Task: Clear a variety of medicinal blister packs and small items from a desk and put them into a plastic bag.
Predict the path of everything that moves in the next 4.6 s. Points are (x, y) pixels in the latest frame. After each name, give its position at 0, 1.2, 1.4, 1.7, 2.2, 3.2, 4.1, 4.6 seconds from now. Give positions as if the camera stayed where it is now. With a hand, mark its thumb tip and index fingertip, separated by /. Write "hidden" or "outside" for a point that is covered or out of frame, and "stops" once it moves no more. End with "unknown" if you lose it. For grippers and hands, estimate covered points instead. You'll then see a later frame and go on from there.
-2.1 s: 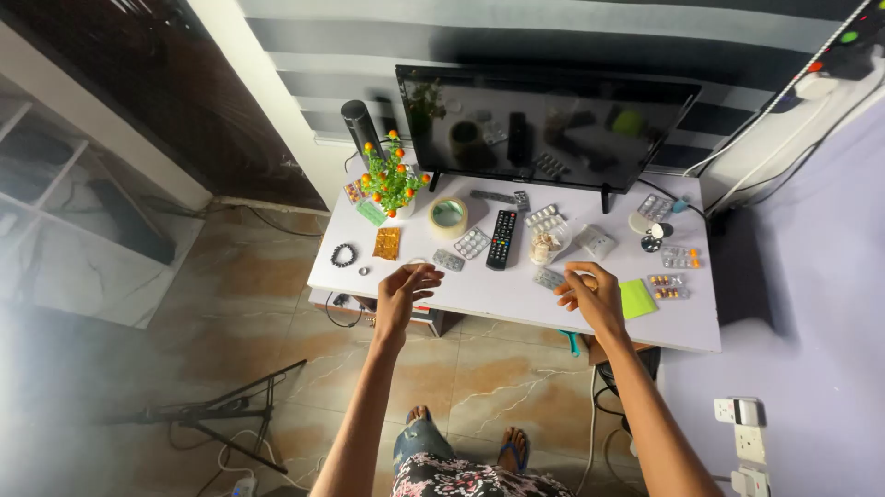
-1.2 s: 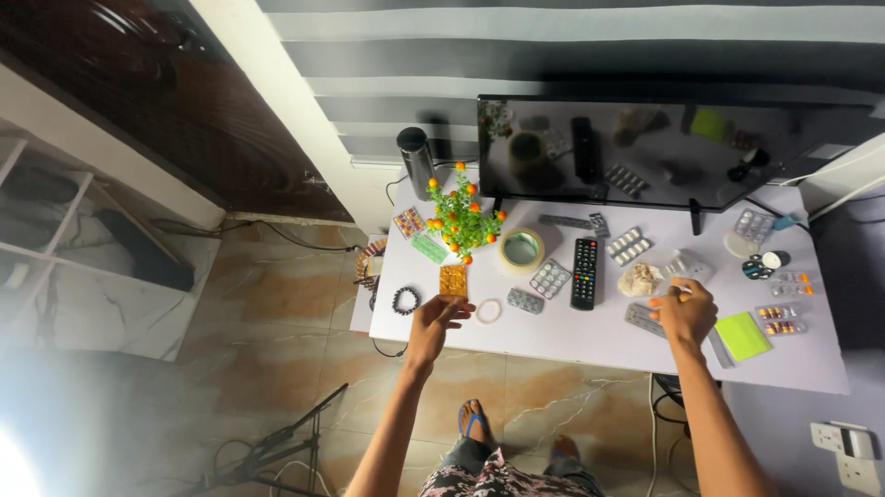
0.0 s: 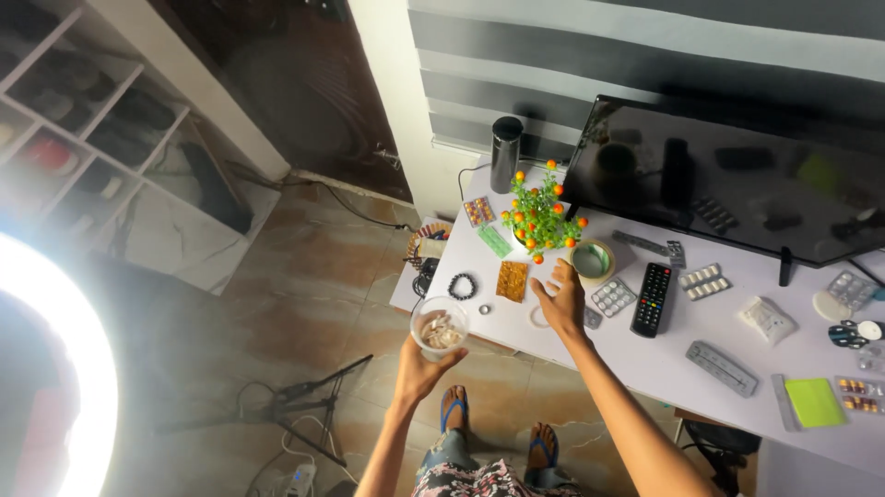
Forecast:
clear plastic cup with pale contents: (440, 327) (410, 287) (428, 281) (443, 282) (430, 276) (510, 224) (777, 280) (786, 268)
potted plant with orange fruits: (541, 217) (648, 298) (671, 333) (674, 341) (709, 346) stops
roll of clear tape: (590, 261) (590, 261) (590, 261) (590, 261) (590, 261) (619, 284) outside outside
left hand: (465, 353)/(445, 316) (435, 315)/(420, 280) (453, 310)/(438, 277) (466, 311)/(452, 275) (456, 306)/(441, 270) (530, 268)/(521, 217) (786, 331)/(787, 270) (802, 318)/(806, 254)
right hand: (532, 281)/(554, 262) (601, 323)/(639, 316) (624, 356)/(675, 356) (629, 362)/(677, 364) (619, 387)/(650, 390) (592, 301)/(666, 270) outside outside

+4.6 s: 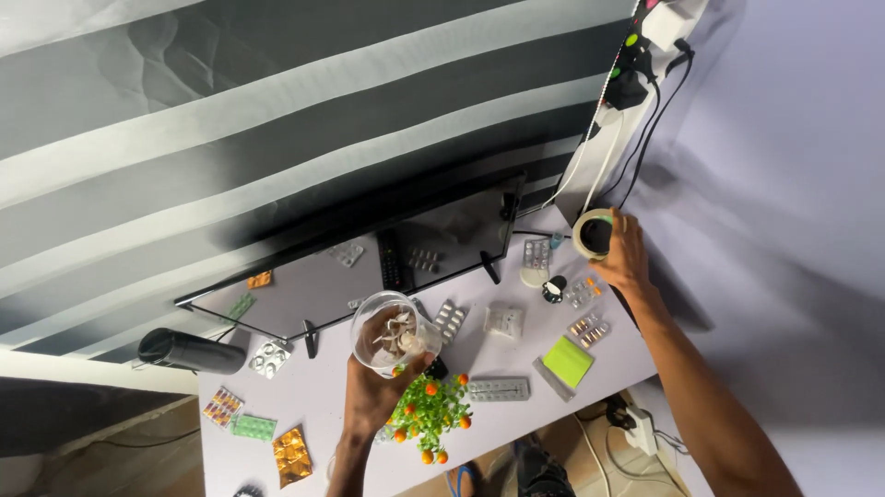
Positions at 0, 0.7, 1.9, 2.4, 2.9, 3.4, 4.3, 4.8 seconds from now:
clear plastic cup with pale contents: (393, 334) (501, 286) (600, 235) (591, 235) (586, 241) (588, 228) stops
roll of clear tape: (596, 233) (574, 246) hidden (580, 246) stops
small blue bottle: (556, 240) (556, 240) (556, 240) (556, 240) (556, 240) (556, 240) (540, 206) (553, 247)
left hand: (432, 360)/(399, 310) (536, 314)/(496, 272) (603, 272)/(568, 226) (542, 296)/(524, 274) (518, 301)/(504, 284) (504, 302)/(491, 285) (491, 306)/(478, 291) (552, 248)/(541, 228)
right hand: (591, 258)/(616, 203) (581, 268)/(581, 220) (588, 268)/(591, 210) (578, 255)/(594, 218) (577, 261)/(592, 222) (563, 216)/(560, 211) (545, 211)/(554, 205) (559, 262)/(553, 239)

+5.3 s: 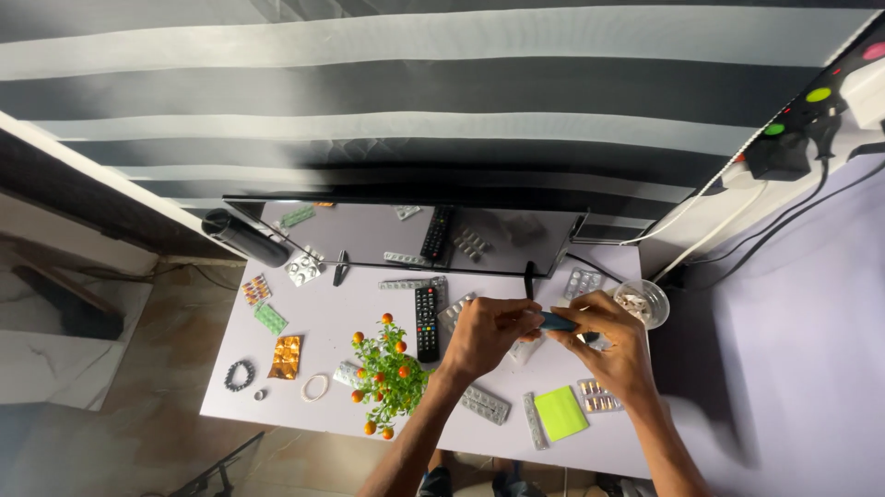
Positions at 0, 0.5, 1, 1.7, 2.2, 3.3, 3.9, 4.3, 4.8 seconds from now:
small blue bottle: (553, 322) (524, 312) (524, 308) (517, 282) stops
folded white and yellow cloth: hidden hidden hidden hidden hidden (271, 294) (310, 298) (279, 292) (138, 291)
left hand: (535, 319)/(540, 310) (479, 320)/(470, 298) (378, 350)/(382, 329) (191, 403)/(211, 385) (61, 443)/(82, 428) (262, 316)/(265, 312) (303, 317)/(306, 309) (275, 303)/(278, 299) (134, 303)/(139, 295)
right hand: (554, 337)/(557, 310) (514, 321)/(520, 303) (517, 314)/(523, 303) (475, 309)/(477, 310) (211, 363)/(214, 361) (220, 322)/(221, 322) (223, 322)/(229, 320) (224, 319)/(226, 317) (177, 319)/(187, 312)

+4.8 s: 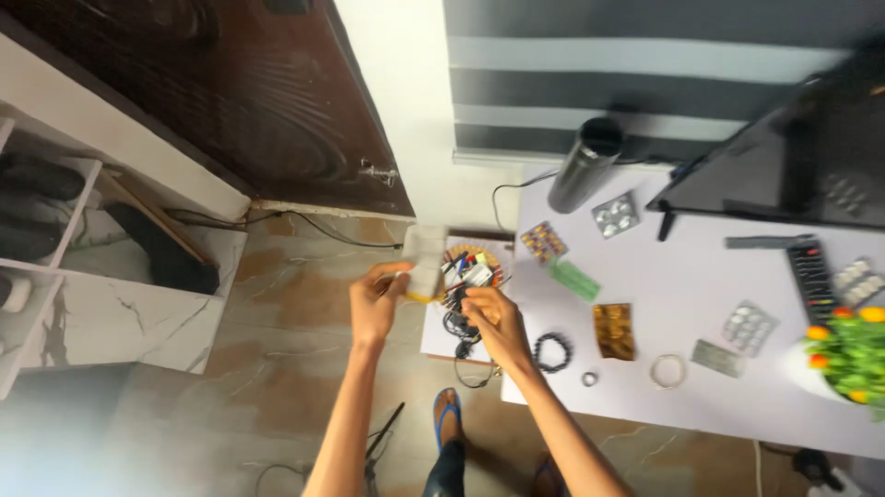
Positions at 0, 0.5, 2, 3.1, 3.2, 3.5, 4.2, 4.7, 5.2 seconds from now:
folded white and yellow cloth: (423, 262) (531, 366) (666, 460) (562, 337) (561, 339) (587, 432) (652, 386) (676, 419) (658, 454)
black bead bracelet: (552, 352) (552, 352) (552, 352) (540, 344) (537, 349) (527, 416) (487, 406) (505, 419) (575, 421)
pale pink bracelet: (668, 370) (668, 370) (668, 370) (668, 370) (668, 370) (668, 370) (660, 381) (624, 401) (611, 450)
left hand: (408, 276)/(411, 266) (502, 389)/(507, 380) (656, 489)/(660, 467) (458, 415)/(469, 406) (467, 411)/(476, 402) (514, 398)/(525, 400) (492, 399)/(500, 404) (495, 397)/(510, 399) (579, 433)/(584, 426)
right hand: (467, 303)/(467, 293) (571, 352)/(530, 356) (663, 420)/(649, 407) (550, 349)/(569, 345) (544, 347)/(563, 347) (547, 412)/(552, 416) (631, 382)/(661, 384) (645, 392)/(642, 400) (610, 431)/(604, 425)

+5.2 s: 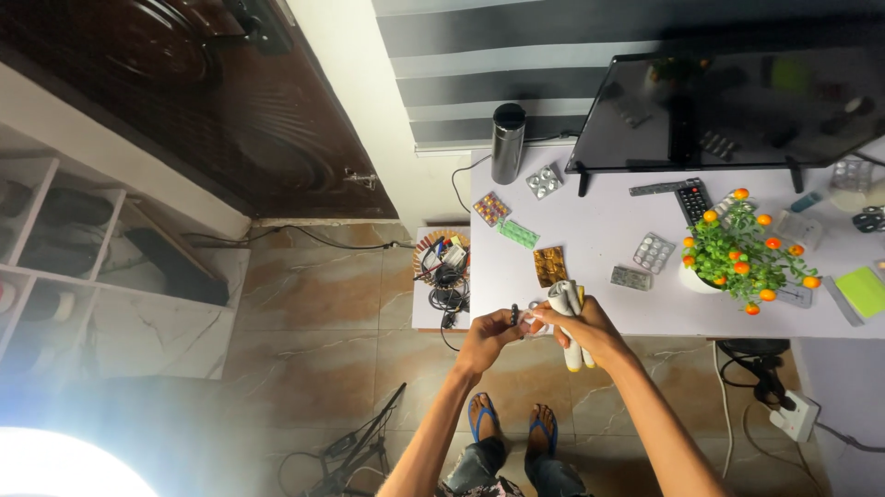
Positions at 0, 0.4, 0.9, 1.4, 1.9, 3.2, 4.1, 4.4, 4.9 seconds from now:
folded white and yellow cloth: (570, 319) (586, 344) (705, 357) outside outside (527, 312) (867, 383) outside outside
black bead bracelet: (516, 316) (556, 346) (713, 353) outside outside hidden outside stops
pale pink bracelet: (534, 319) (560, 353) (703, 359) outside outside hidden outside stops
left hand: (524, 329)/(528, 325) (563, 339)/(565, 346) (599, 338)/(601, 330) (631, 335)/(630, 329) (629, 333)/(626, 329) (458, 338)/(465, 335) (602, 336)/(605, 336) (619, 337)/(619, 336) (613, 342)/(614, 341)
right hand: (537, 312)/(536, 314) (562, 343)/(559, 329) (688, 361)/(696, 354) outside (882, 343)/outside (530, 317)/(527, 306) (839, 370)/(849, 376) outside outside

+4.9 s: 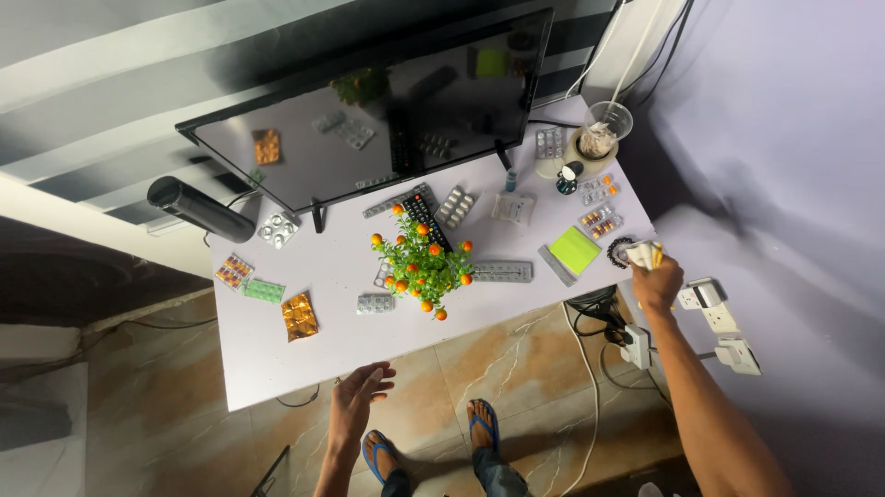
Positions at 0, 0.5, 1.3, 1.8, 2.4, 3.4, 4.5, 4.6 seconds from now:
folded white and yellow cloth: (644, 255) (559, 348) (348, 423) (343, 381) (326, 358) (342, 397) (365, 346) (366, 346)
wood-front drawer with gold handle: hidden hidden (302, 373) (302, 373) (315, 352) (328, 390) (339, 405) (339, 405)
left hand: (376, 371)/(386, 365) (352, 401)/(362, 392) outside/(285, 496) (327, 452)/(332, 442) (331, 439)/(339, 429) stops
right hand: (631, 258)/(643, 257) (533, 338)/(543, 344) (331, 434)/(339, 429) (342, 389)/(344, 378) (335, 364)/(320, 344) (351, 400)/(334, 390) (363, 355)/(371, 341) (365, 355)/(372, 340)

